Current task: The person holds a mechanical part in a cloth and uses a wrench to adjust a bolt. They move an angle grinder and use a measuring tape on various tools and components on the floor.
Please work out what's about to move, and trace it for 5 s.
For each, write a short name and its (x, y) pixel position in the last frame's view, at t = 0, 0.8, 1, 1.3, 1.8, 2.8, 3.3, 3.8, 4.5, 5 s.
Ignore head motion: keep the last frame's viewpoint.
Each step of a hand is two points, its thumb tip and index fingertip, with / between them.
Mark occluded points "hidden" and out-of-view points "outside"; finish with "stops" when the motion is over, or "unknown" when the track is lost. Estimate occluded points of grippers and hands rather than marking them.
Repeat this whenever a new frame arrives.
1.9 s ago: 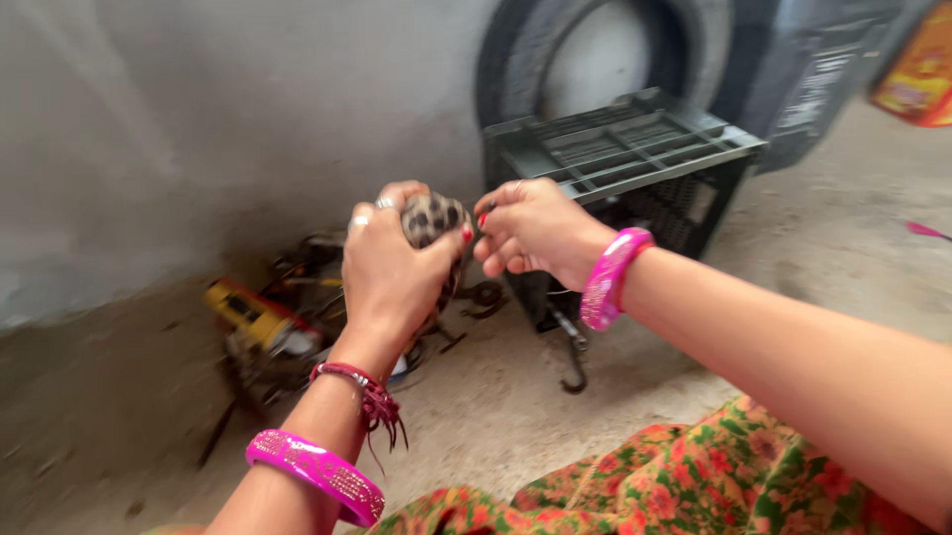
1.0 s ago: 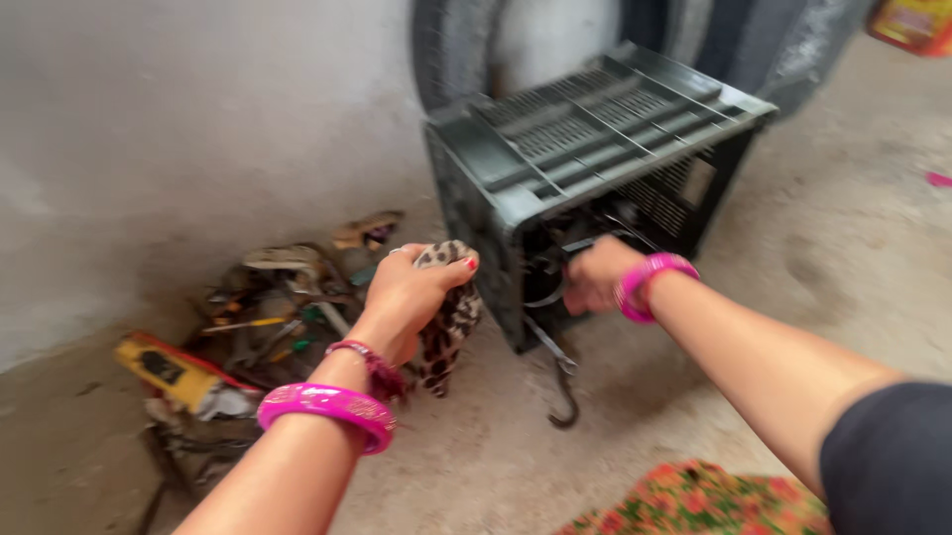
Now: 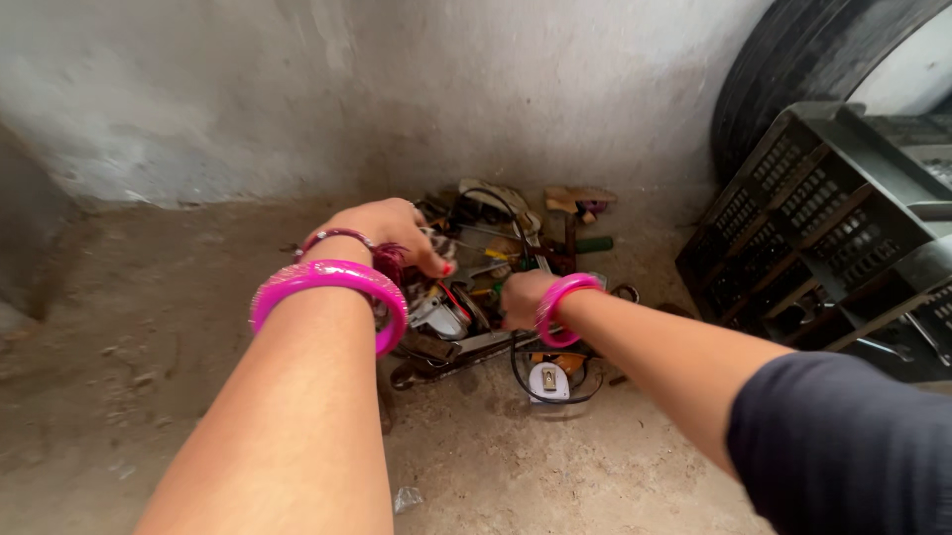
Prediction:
leopard-print cloth: (434, 250) (376, 308) (354, 315) (342, 309) (373, 219) (937, 380) (908, 234) hidden (794, 244) (901, 126)
yellow angle grinder with red cord: (434, 309) (389, 278) (370, 271) (373, 273) (470, 232) hidden hidden hidden hidden hidden
black cable: (494, 195) (494, 195) (494, 195) (494, 195) (494, 195) (494, 195) (494, 195) (494, 195) (494, 195) outside
left hand: (443, 271)/(416, 230) (391, 312)/(370, 283) (365, 314)/(357, 285) (353, 311)/(343, 276) (421, 172)/(402, 155) outside outside unknown
right hand: (524, 327)/(520, 316) (418, 347)/(430, 287) (397, 353)/(416, 276) (407, 339)/(423, 273) (482, 263)/(475, 233) outside outside outside unknown

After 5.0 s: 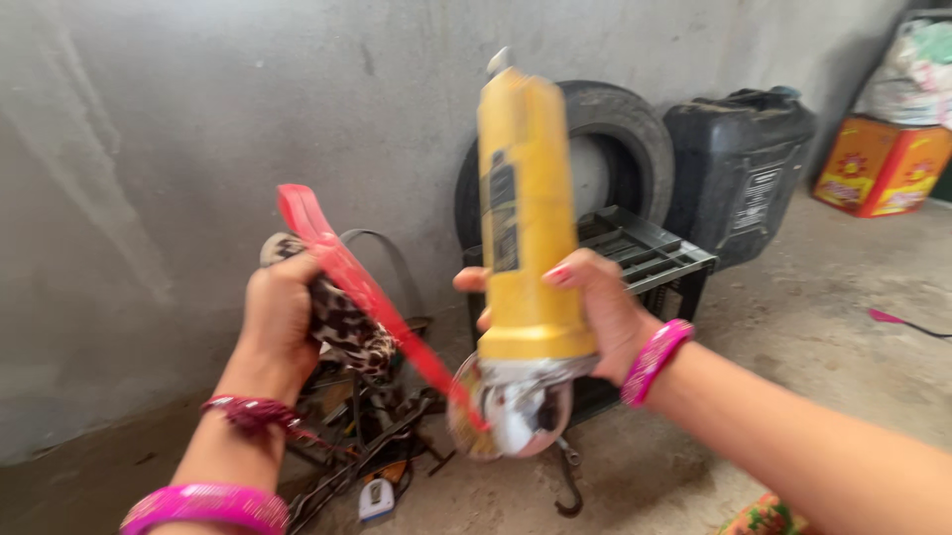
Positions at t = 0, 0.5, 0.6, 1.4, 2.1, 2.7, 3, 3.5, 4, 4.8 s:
leopard-print cloth: (335, 309) (363, 297) (372, 304) (374, 436) (306, 306) (355, 301) (436, 293) (391, 323) (384, 313) (372, 296)
yellow angle grinder with red cord: (528, 260) (438, 306) (446, 303) (511, 241) (530, 246) (514, 292) (491, 306) (432, 306) (390, 345) (437, 347)
black cable: (372, 235) hidden hidden hidden (395, 241) (335, 362) (290, 456) stops
left hand: (330, 243)/(334, 252) (342, 225)/(355, 234) (359, 239)/(366, 251) (406, 415)/(423, 394) (323, 257)/(314, 254) (377, 257)/(314, 237) (466, 283)/(431, 249) (424, 312)/(387, 293) (307, 290)/(319, 310) (404, 289)/(355, 262)
right hand: (555, 272)/(477, 259) (457, 321)/(417, 320) (454, 314)/(424, 313) (541, 218)/(484, 219) (544, 220)/(511, 222) (510, 244)/(499, 262) (490, 254)/(462, 278) (419, 287)/(432, 293) (369, 392)/(385, 316) (417, 363)/(421, 304)

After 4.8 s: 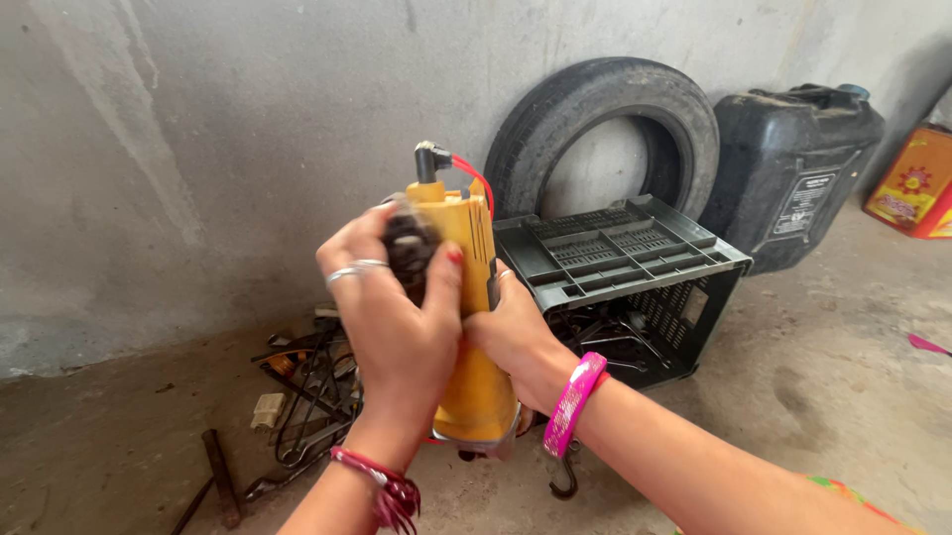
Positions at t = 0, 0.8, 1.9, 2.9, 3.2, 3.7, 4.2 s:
leopard-print cloth: (408, 250) (422, 377) (441, 293) (379, 343) (445, 387) (437, 334) (469, 355)
yellow angle grinder with red cord: (466, 312) (450, 296) (482, 294) (456, 375) (498, 325) (492, 311) (505, 327)
left hand: (442, 246)/(393, 211) (400, 279)/(406, 282) (428, 340)/(445, 281) (373, 292)/(389, 270) (441, 333)/(467, 349) (498, 355)/(455, 289) (520, 371)/(455, 305)
right hand: (444, 327)/(453, 266) (443, 347)/(449, 263) (482, 308)/(474, 256) (475, 416)/(435, 347) (515, 355)/(478, 293) (512, 348)/(474, 271) (465, 308)/(475, 275)

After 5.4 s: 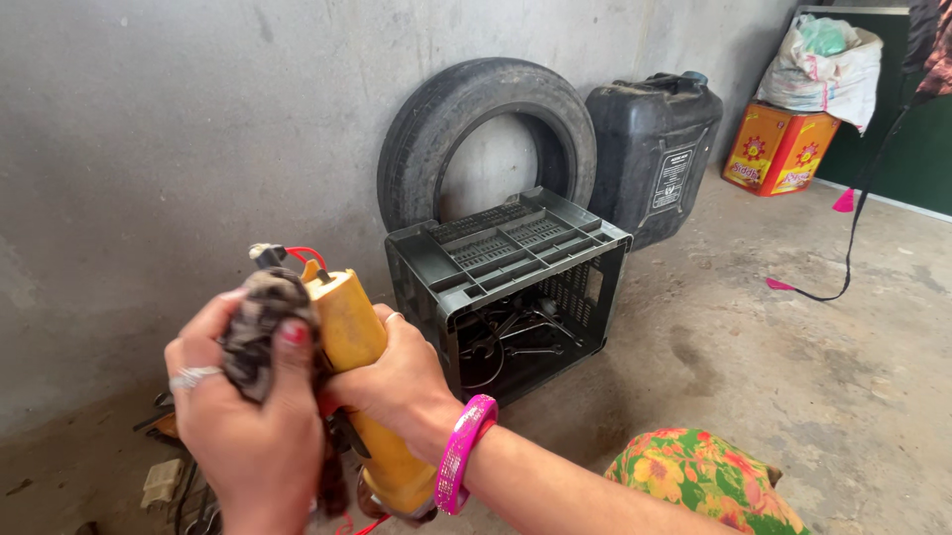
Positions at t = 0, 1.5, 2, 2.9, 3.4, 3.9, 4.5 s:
leopard-print cloth: (268, 330) (327, 450) (357, 394) (284, 404) (222, 384) (286, 391) (353, 475)
yellow angle grinder with red cord: (369, 386) (395, 346) (443, 309) (414, 300) (417, 319) (461, 297) (498, 278)
left hand: (296, 322)/(244, 303) (299, 400)/(275, 428) (346, 414)/(306, 361) (272, 349)/(298, 339) (290, 354)/(248, 336) (365, 377)/(355, 335) (370, 452)/(374, 446)
right hand: (320, 390)/(351, 327) (370, 331)/(392, 299) (442, 270)/(463, 269) (459, 238)/(451, 234) (462, 242)/(444, 267) (456, 264)/(441, 270) (505, 237)/(476, 235)

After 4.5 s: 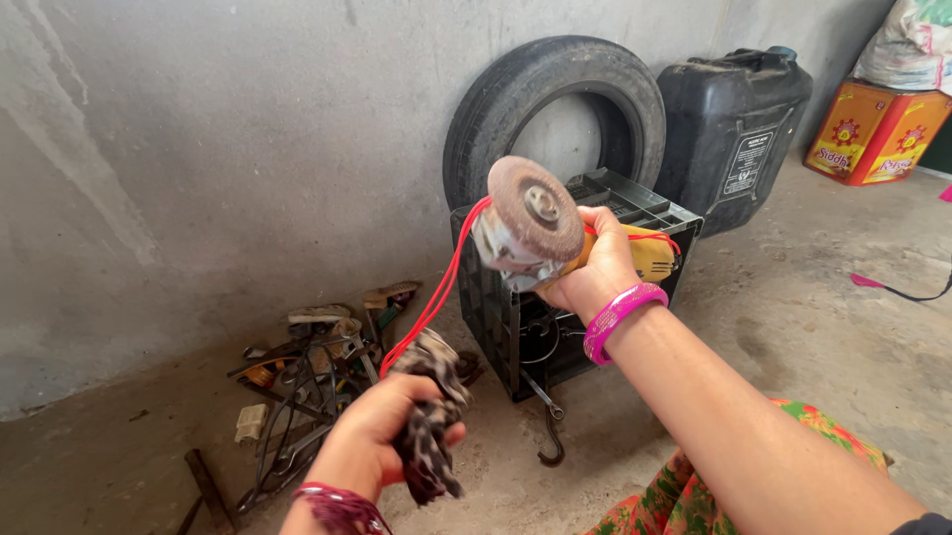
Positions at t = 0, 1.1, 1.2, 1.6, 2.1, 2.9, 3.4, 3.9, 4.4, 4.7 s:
leopard-print cloth: (427, 409) (339, 330) (333, 349) (381, 274) (349, 283) (347, 325) (403, 480) stops
yellow angle grinder with red cord: (565, 245) (481, 306) (476, 305) (460, 302) (486, 275) (502, 290) (464, 321) (500, 275) (457, 321) (452, 320)
left hand: (434, 397)/(436, 394) (344, 305)/(346, 308) (349, 313)/(348, 318) (381, 330)/(388, 293) (384, 304)/(382, 288) (362, 368)/(338, 342) (424, 334)/(390, 264) (377, 314)/(383, 344) (320, 251)/(341, 254) (320, 247)/(348, 243)
right hand: (577, 205)/(547, 203) (463, 277)/(457, 275) (456, 284)/(448, 282) (474, 254)/(454, 256) (498, 253)/(439, 253) (508, 292)/(455, 251) (504, 351)/(415, 299) (528, 302)/(455, 252) (463, 342)/(425, 290) (453, 345)/(415, 292)

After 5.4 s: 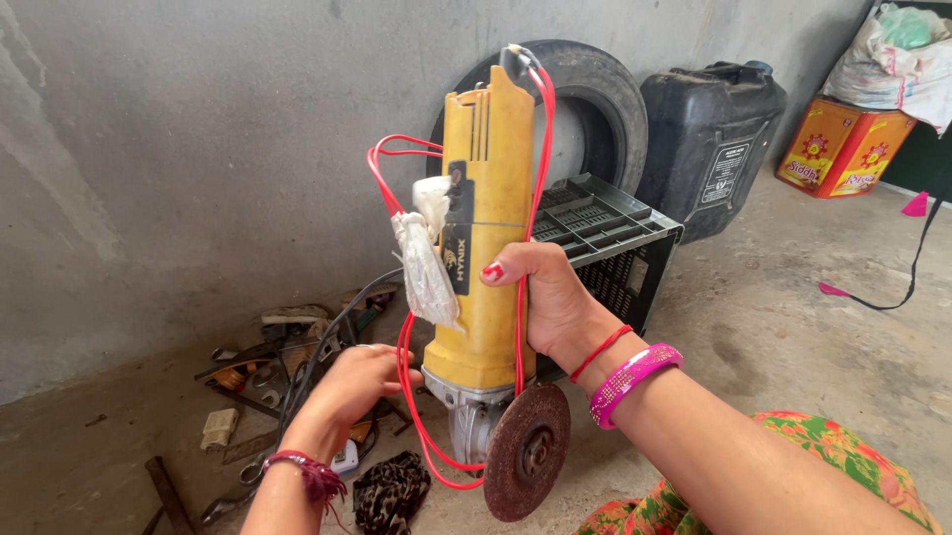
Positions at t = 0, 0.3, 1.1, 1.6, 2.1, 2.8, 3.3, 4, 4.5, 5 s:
yellow angle grinder with red cord: (485, 275) (479, 281) (478, 294) (420, 309) (337, 294) (320, 294) (301, 289) (341, 293) (364, 297) (375, 302)
black cable: (330, 327) (363, 291) (363, 205) (424, 207) (341, 188) (336, 164) (301, 189) (227, 389) stops
left hand: (396, 357)/(408, 349) (348, 308)/(309, 254) (332, 250)/(343, 262) (452, 305)/(435, 269) (340, 263)/(324, 241) (295, 249)/(321, 241) (321, 246)/(274, 230) (372, 260)/(318, 243) (397, 277)/(351, 249) (407, 284)/(359, 247)
right hand: (497, 273)/(448, 240) (498, 289)/(440, 250) (476, 308)/(450, 260) (409, 355)/(415, 260) (400, 309)/(392, 259) (401, 275)/(363, 301) (397, 285)/(411, 281) (370, 372)/(373, 261) (364, 371)/(360, 243) (366, 376)/(364, 238)

